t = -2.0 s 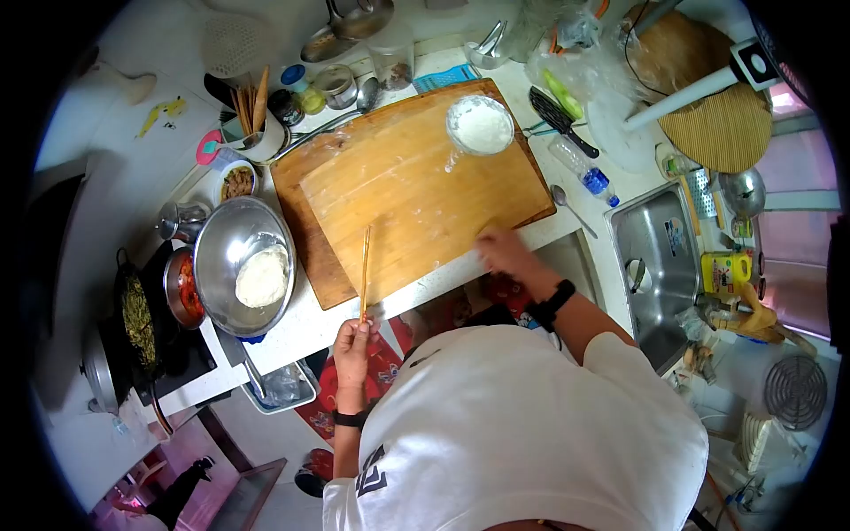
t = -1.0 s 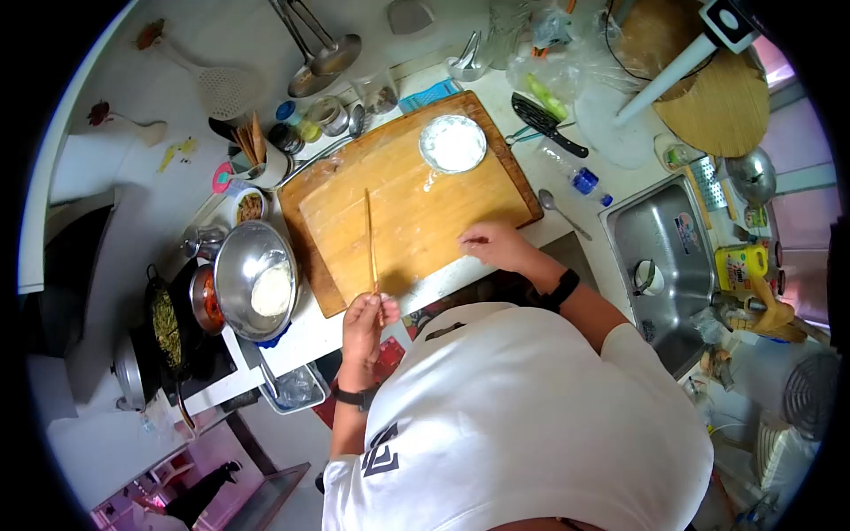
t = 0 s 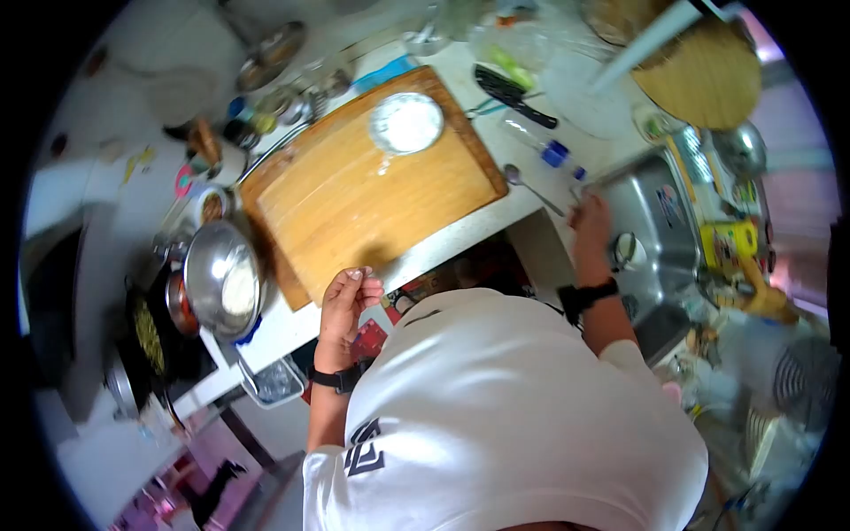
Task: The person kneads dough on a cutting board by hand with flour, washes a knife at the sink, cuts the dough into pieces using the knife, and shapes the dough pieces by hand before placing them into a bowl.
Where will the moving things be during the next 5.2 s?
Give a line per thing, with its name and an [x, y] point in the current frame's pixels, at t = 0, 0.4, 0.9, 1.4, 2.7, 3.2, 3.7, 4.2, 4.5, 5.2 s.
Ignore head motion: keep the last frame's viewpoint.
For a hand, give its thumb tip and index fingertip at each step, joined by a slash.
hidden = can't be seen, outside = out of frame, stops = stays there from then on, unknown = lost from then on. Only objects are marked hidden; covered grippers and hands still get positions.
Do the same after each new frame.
large steel mixing bowl: [222, 279] [222, 279] [222, 279] [235, 271] [227, 272] [240, 271] [223, 278] stops
lump of white dough: [239, 288] [239, 288] [239, 288] [239, 288] [212, 313] [272, 219] [287, 265] [318, 269] [313, 287] [336, 244]
small bowl of flour: [405, 123] [405, 123] [405, 123] [405, 123] [405, 123] [405, 123] [405, 123] [401, 124] [400, 124] [399, 102]
left hand: [356, 270]/[370, 271] [324, 303]/[333, 300] [255, 331]/[261, 330] [228, 320]/[228, 325] [219, 326]/[215, 326] [230, 322]/[233, 329] [267, 278]/[288, 251] [271, 271]/[295, 244] [268, 297]/[287, 267] [303, 238]/[321, 222]
right hand: [588, 195]/[581, 198] [602, 237]/[605, 237] [529, 196]/[525, 196] [272, 294]/[280, 289] [225, 323]/[217, 304] [273, 225]/[277, 199] [302, 305]/[280, 274] [419, 123]/[413, 120] [399, 131]/[399, 132] [411, 120]/[412, 138]

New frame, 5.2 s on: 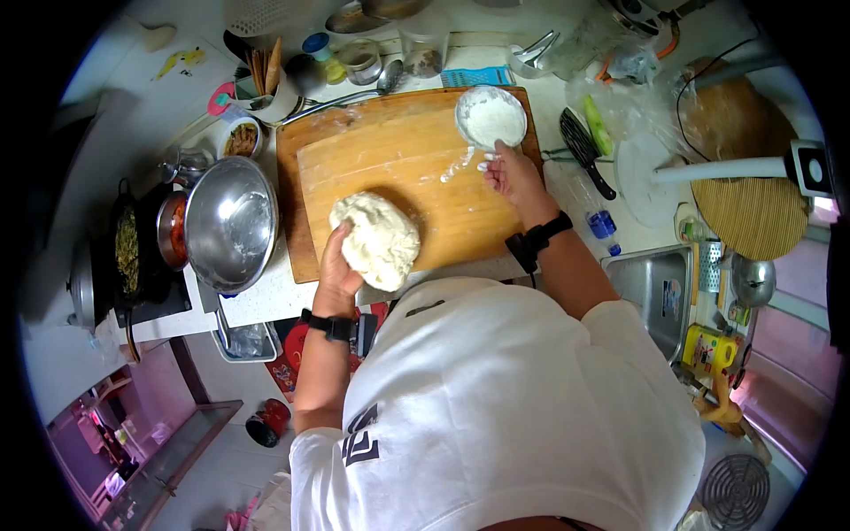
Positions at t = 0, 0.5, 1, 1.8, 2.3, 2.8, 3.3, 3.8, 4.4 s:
lump of white dough: [377, 240] [414, 215] [419, 216] [394, 218] [408, 207] [417, 172] [406, 203] [422, 220] [345, 267]
left hand: [345, 222]/[366, 209] [412, 204]/[406, 180] [422, 208]/[415, 178] [374, 210]/[365, 186] [399, 219]/[389, 183] [351, 246]/[348, 226] [384, 241]/[365, 185] [410, 245]/[413, 205] [320, 279]/[313, 249]
right hand: [495, 142]/[486, 158] [501, 122]/[504, 117] [420, 211]/[412, 164] [389, 189]/[378, 178] [420, 202]/[411, 179] [417, 160]/[407, 132] [402, 236]/[392, 230] [489, 134]/[489, 128] [428, 154]/[431, 152]

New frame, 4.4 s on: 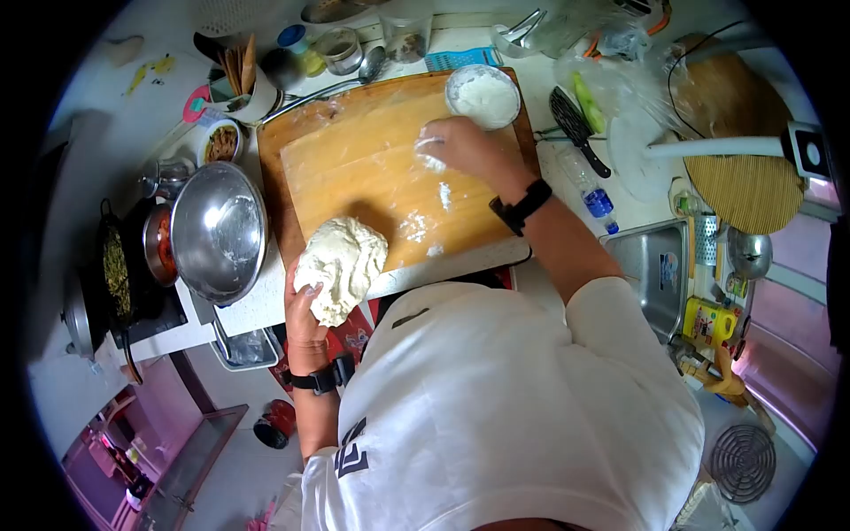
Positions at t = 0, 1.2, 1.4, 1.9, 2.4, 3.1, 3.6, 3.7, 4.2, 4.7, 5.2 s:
lump of white dough: [341, 267] [402, 192] [400, 183] [423, 219] [406, 167] [414, 177] [417, 172] [419, 178] [402, 152] [401, 187] [395, 166]
left hand: [317, 282]/[307, 251] [383, 180]/[374, 148] [383, 171]/[374, 144] [403, 242]/[408, 193] [386, 167]/[385, 125] [399, 197]/[399, 151] [409, 207]/[401, 153] [416, 213]/[406, 157] [409, 170]/[378, 141] [401, 196]/[380, 171] [394, 177]/[360, 153]
right hand: [420, 142]/[422, 140] [401, 162]/[391, 147] [402, 154]/[393, 135] [438, 241]/[424, 193] [418, 161]/[418, 138] [420, 189]/[419, 154] [429, 193]/[422, 154] [428, 192]/[422, 148] [455, 199]/[460, 181] [387, 186]/[394, 130] [387, 179]/[386, 126]

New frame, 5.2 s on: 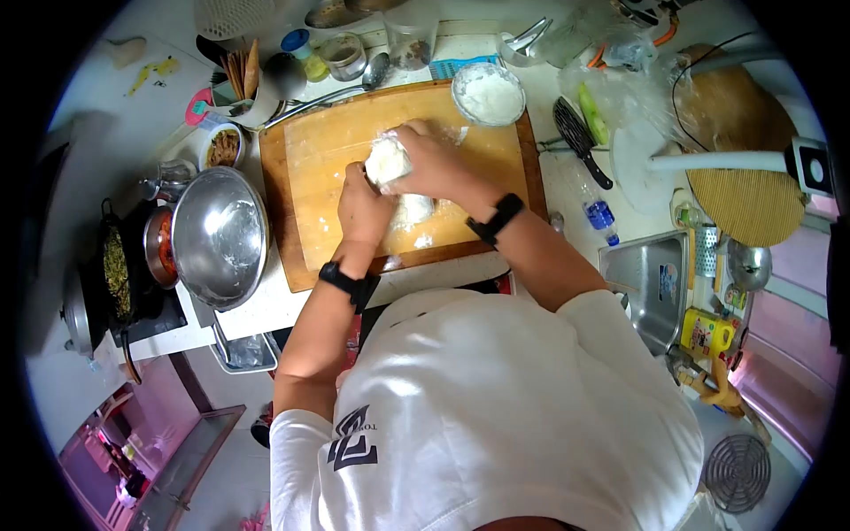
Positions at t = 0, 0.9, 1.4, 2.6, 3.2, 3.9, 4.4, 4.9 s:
lump of white dough: [397, 177] [405, 175] [408, 199] [413, 188] [417, 188] [422, 235] [414, 168] [404, 175]
left hand: [396, 187]/[363, 162] [389, 173]/[386, 132] [397, 216]/[390, 170] [404, 209]/[395, 164] [405, 201]/[401, 158] [412, 257]/[415, 211] [413, 199]/[384, 159] [412, 186]/[379, 170]
right hand: [389, 190]/[389, 137] [403, 173]/[404, 133] [406, 217]/[399, 166] [414, 212]/[406, 159] [424, 197]/[412, 159] [437, 246]/[428, 224] [439, 170]/[452, 157] [437, 200]/[431, 201]

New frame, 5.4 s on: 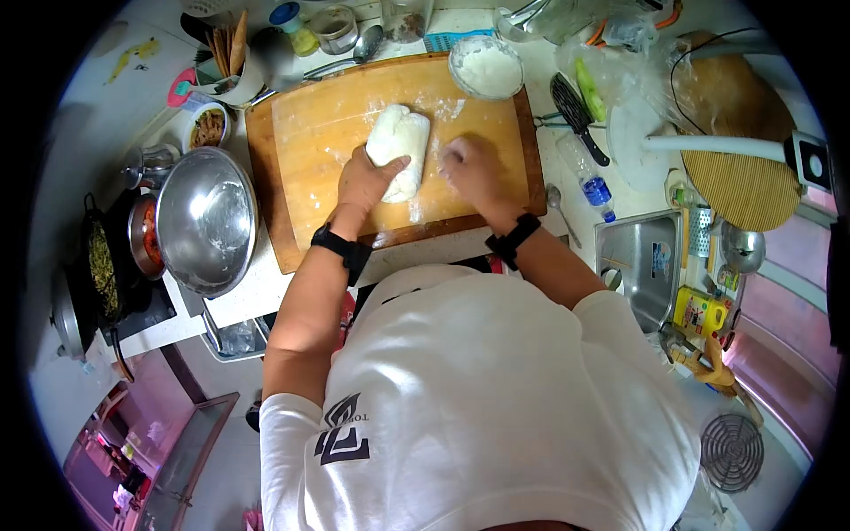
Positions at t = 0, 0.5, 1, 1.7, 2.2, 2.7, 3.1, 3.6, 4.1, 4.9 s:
lump of white dough: [398, 151] [399, 172] [395, 166] [413, 158] [420, 197] [405, 155] [408, 173] [408, 188] [411, 193] [416, 204]
left hand: [408, 160]/[376, 152] [397, 165]/[365, 145] [399, 168]/[365, 128] [402, 156]/[402, 112] [406, 221]/[396, 165] [392, 151]/[390, 117] [395, 160]/[393, 127] [402, 164]/[394, 139] [406, 173]/[389, 146] [410, 218]/[411, 180]
right hand: [435, 160]/[434, 159] [375, 144]/[380, 126] [395, 166]/[387, 146] [417, 159]/[422, 120] [427, 224]/[422, 163] [413, 151]/[409, 117] [398, 173]/[390, 150] [376, 182]/[375, 175] [194, 384]/[185, 377] [411, 232]/[420, 176]

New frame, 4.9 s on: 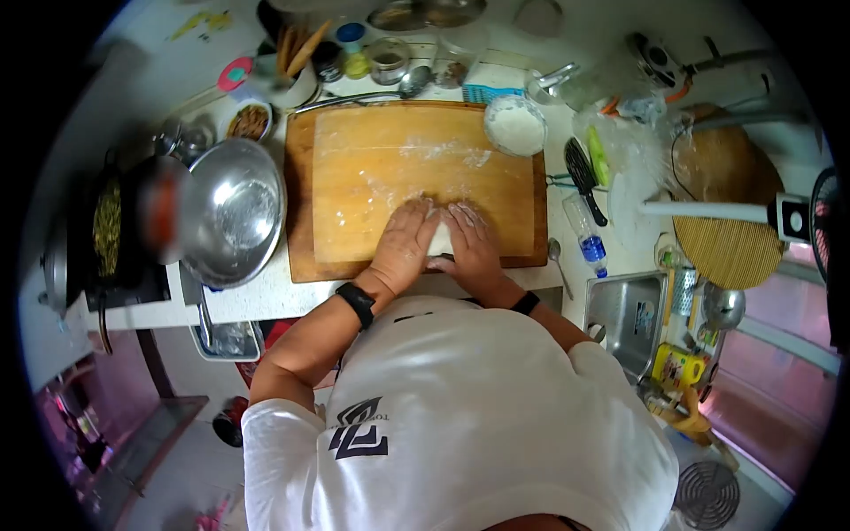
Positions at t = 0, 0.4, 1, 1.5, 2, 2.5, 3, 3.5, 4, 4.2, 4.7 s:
lump of white dough: [440, 238] [444, 182] [440, 214] [445, 211] [444, 225] [443, 182] [430, 184] [438, 223] [438, 180] [443, 199] [436, 192]
left hand: [431, 250]/[440, 215] [436, 177]/[440, 142] [421, 226]/[436, 186] [432, 224]/[434, 183] [428, 245]/[438, 192] [454, 190]/[418, 167] [433, 166]/[410, 143] [434, 241]/[430, 192] [421, 162]/[423, 134] [435, 200]/[437, 159] [420, 186]/[422, 157]
right hand: [429, 263]/[447, 214] [443, 180]/[460, 157] [438, 231]/[443, 190] [442, 231]/[444, 186] [445, 242]/[449, 199] [454, 183]/[480, 150] [416, 152]/[422, 138] [431, 242]/[442, 195] [433, 156]/[443, 141] [436, 197]/[441, 164] [434, 192]/[440, 156]

